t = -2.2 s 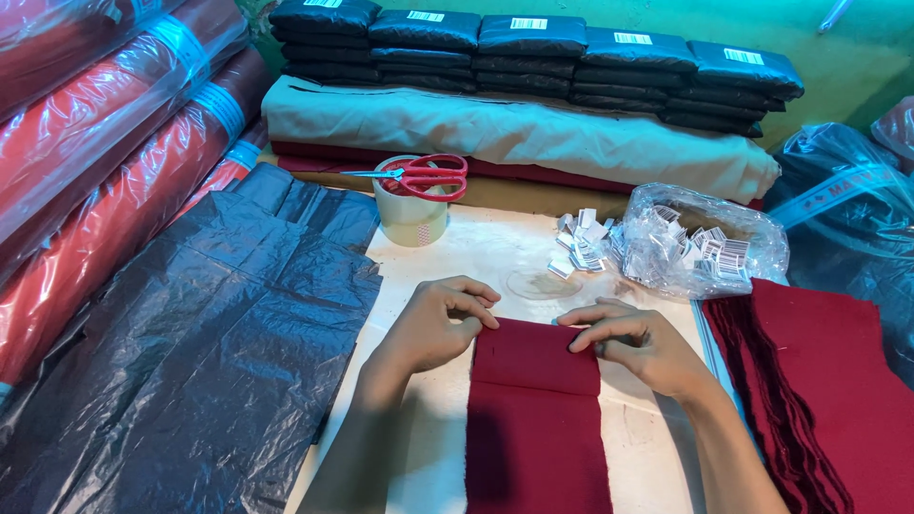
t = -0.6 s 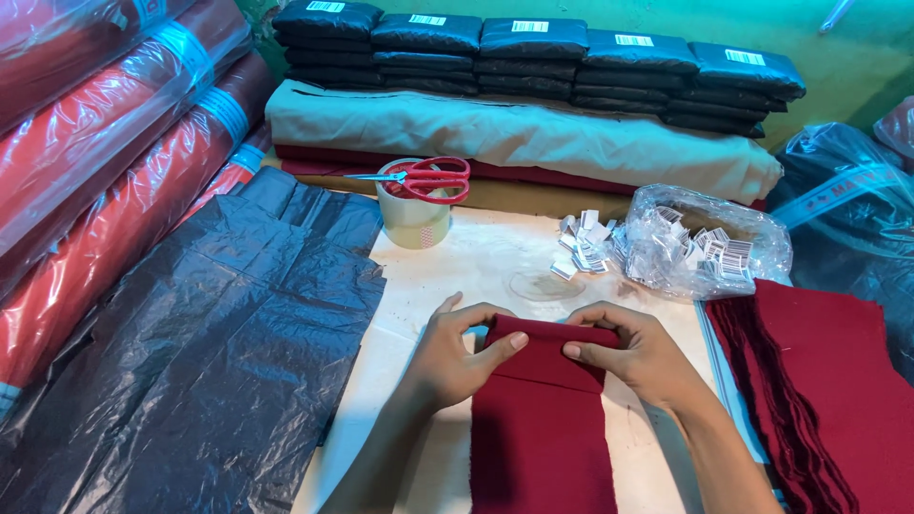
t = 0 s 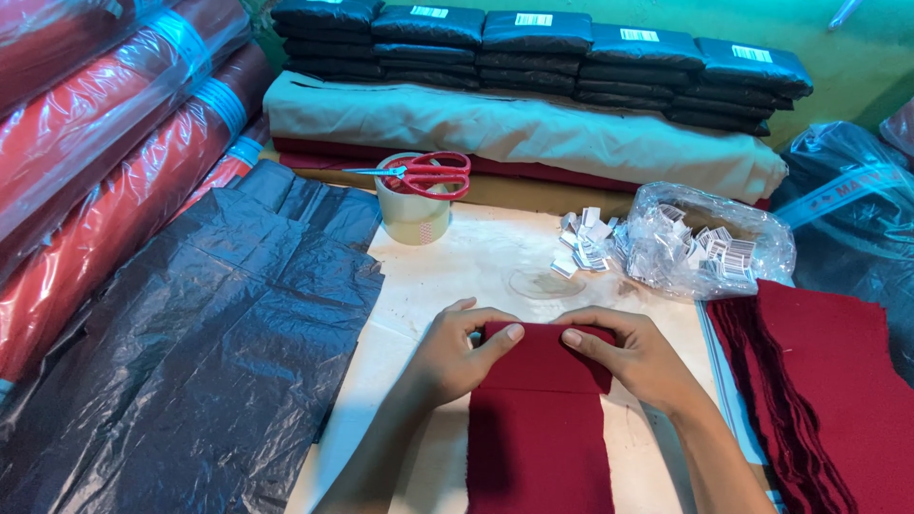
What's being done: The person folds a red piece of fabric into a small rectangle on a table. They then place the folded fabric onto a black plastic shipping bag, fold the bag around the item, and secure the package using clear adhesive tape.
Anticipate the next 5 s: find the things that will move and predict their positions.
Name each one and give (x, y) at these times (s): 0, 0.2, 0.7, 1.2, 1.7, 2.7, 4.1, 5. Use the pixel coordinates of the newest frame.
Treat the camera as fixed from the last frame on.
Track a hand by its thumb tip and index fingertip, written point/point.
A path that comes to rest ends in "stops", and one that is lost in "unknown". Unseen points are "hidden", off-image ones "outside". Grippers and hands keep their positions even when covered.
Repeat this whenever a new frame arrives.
left hand: (513, 326)/(521, 329) (512, 322)/(522, 326) (526, 319)/(532, 318) (518, 310)/(529, 302) (510, 306)/(524, 296) (516, 355)/(522, 324) (510, 362)/(523, 342) (522, 369)/(531, 357)
right hand: (563, 336)/(547, 325) (568, 319)/(547, 324) (565, 323)/(552, 327) (576, 328)/(557, 321) (576, 365)/(605, 384) (591, 364)/(568, 345) (607, 370)/(575, 360) (592, 372)/(579, 350)

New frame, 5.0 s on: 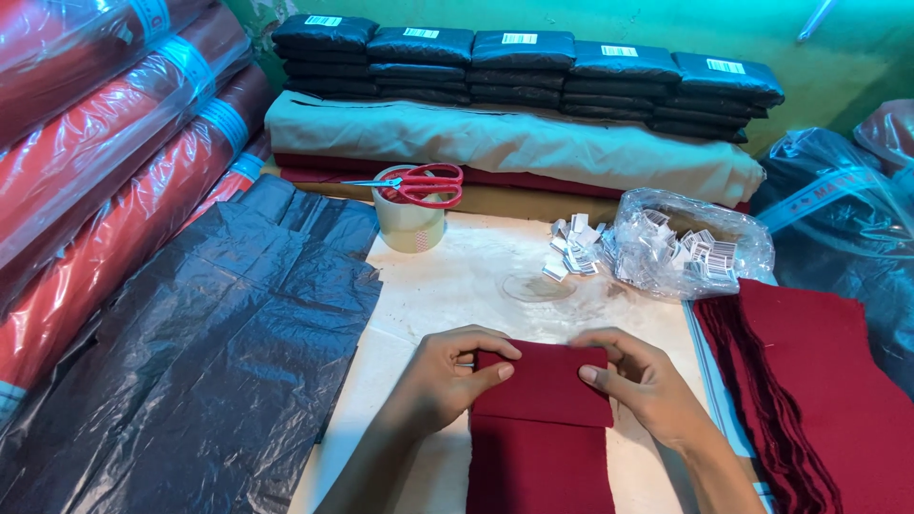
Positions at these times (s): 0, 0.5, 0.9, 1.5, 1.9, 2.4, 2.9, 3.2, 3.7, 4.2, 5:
red fabric piece: (540, 421) (539, 428) (540, 431) (539, 430) (539, 428) (537, 427) (534, 420) (544, 412) stops
left hand: (513, 367)/(522, 356) (539, 363)/(539, 358) (544, 369)/(544, 363) (539, 361)/(545, 360) (528, 352)/(542, 357) (519, 340)/(528, 371) (503, 327)/(520, 359) (517, 350)/(524, 334) (518, 362)/(528, 331) (526, 385)/(526, 327) (530, 375)/(520, 331)
right hand: (581, 370)/(569, 350) (574, 373)/(564, 366) (565, 374)/(559, 372) (566, 370)/(555, 367) (565, 365)/(554, 368) (579, 356)/(560, 365) (578, 370)/(561, 368) (589, 359)/(572, 359) stops

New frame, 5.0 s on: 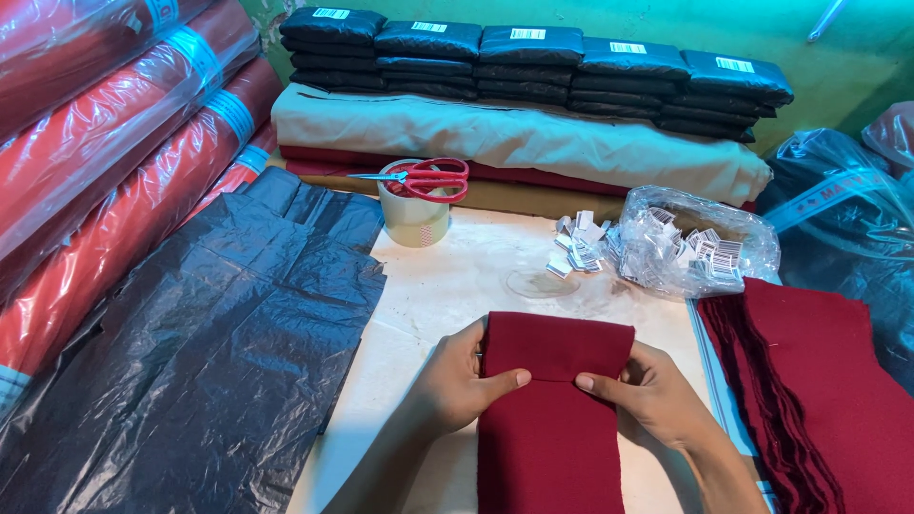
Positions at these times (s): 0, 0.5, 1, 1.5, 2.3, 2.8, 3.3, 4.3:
red fabric piece: (551, 403) (551, 421) (553, 419) (554, 419) (550, 412) (545, 408) (569, 375) (562, 376)
left hand: (535, 370)/(524, 326) (516, 376)/(531, 353) (511, 354)/(524, 337) (487, 354)/(522, 340) (519, 342)/(521, 323) (524, 337)/(527, 333) (540, 368)/(529, 322) (497, 336)/(520, 324)
right hand: (581, 379)/(574, 354) (603, 389)/(576, 359) (611, 372)/(585, 357) (633, 375)/(587, 360) (594, 354)/(578, 344) (592, 364)/(578, 327) (599, 365)/(592, 321) (635, 378)/(601, 353)

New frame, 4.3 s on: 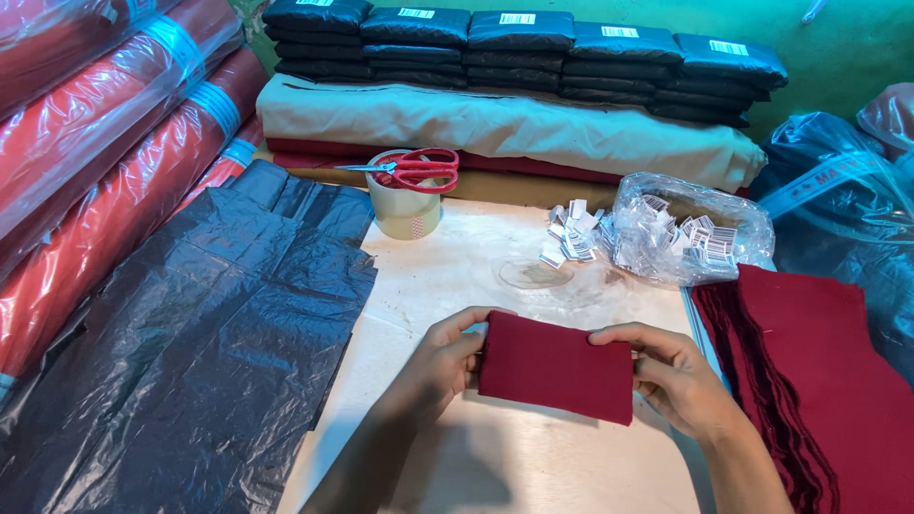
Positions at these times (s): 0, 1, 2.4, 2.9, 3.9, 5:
red fabric piece: (556, 367) (533, 371) (533, 389) (650, 371) (682, 334) (675, 356)
left hand: (490, 328)/(513, 316) (504, 348)/(483, 309) (524, 369)/(506, 321) (642, 303)/(621, 286) (645, 356)/(658, 344) (304, 446)/(308, 419)
right hand: (630, 368)/(595, 343) (577, 372)/(556, 357) (551, 386)/(557, 370) (672, 398)/(683, 349) (701, 393)/(691, 368) (424, 457)/(409, 454)

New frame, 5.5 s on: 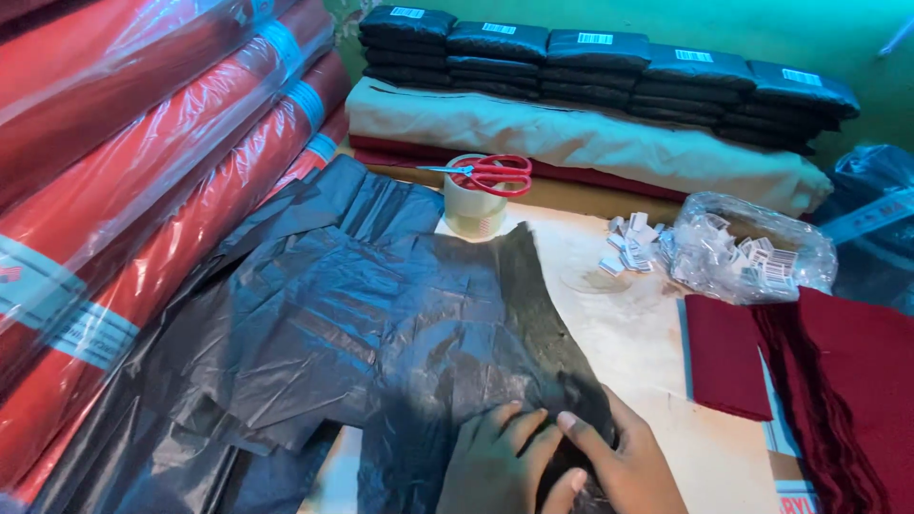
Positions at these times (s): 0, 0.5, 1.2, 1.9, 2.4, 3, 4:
red fabric piece: (725, 357) (725, 357) (730, 353) (732, 337) (580, 373) (579, 358) (582, 367)
black plastic shipping bag: (478, 378) (575, 378) (588, 365) (581, 365) (582, 357) stops
left hand: (573, 464)/(560, 425) (554, 443)/(543, 379) (579, 373)/(568, 324) (582, 377)/(568, 324) (496, 297)/(502, 271) (494, 285)/(492, 271) (555, 348)/(565, 340)
right hand: (565, 416)/(554, 388) (642, 415)/(643, 367) (718, 377)/(748, 354) (737, 358)/(762, 332) (608, 370)/(607, 347) (609, 352)/(616, 313) (603, 374)/(600, 335)

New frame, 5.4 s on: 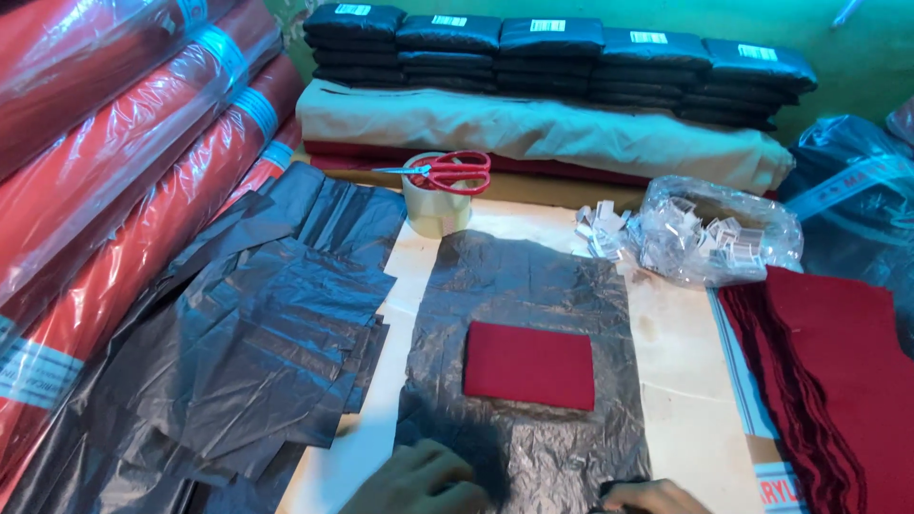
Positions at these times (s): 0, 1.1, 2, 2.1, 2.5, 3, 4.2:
black plastic shipping bag: (521, 403) (518, 405) (540, 346) (535, 333) (529, 322) (525, 325) (519, 309)
left hand: (479, 513)/(482, 495) (420, 450)/(433, 453) (436, 314)/(434, 332) (437, 287)/(415, 326) (443, 278)/(427, 291) (433, 282)/(416, 287) (512, 334)/(509, 328)
right hand: outside/(602, 499) outside/(612, 473) (643, 375)/(671, 418) (637, 354)/(666, 393) (622, 327)/(624, 335) (615, 369)/(623, 314) (533, 359)/(539, 335)

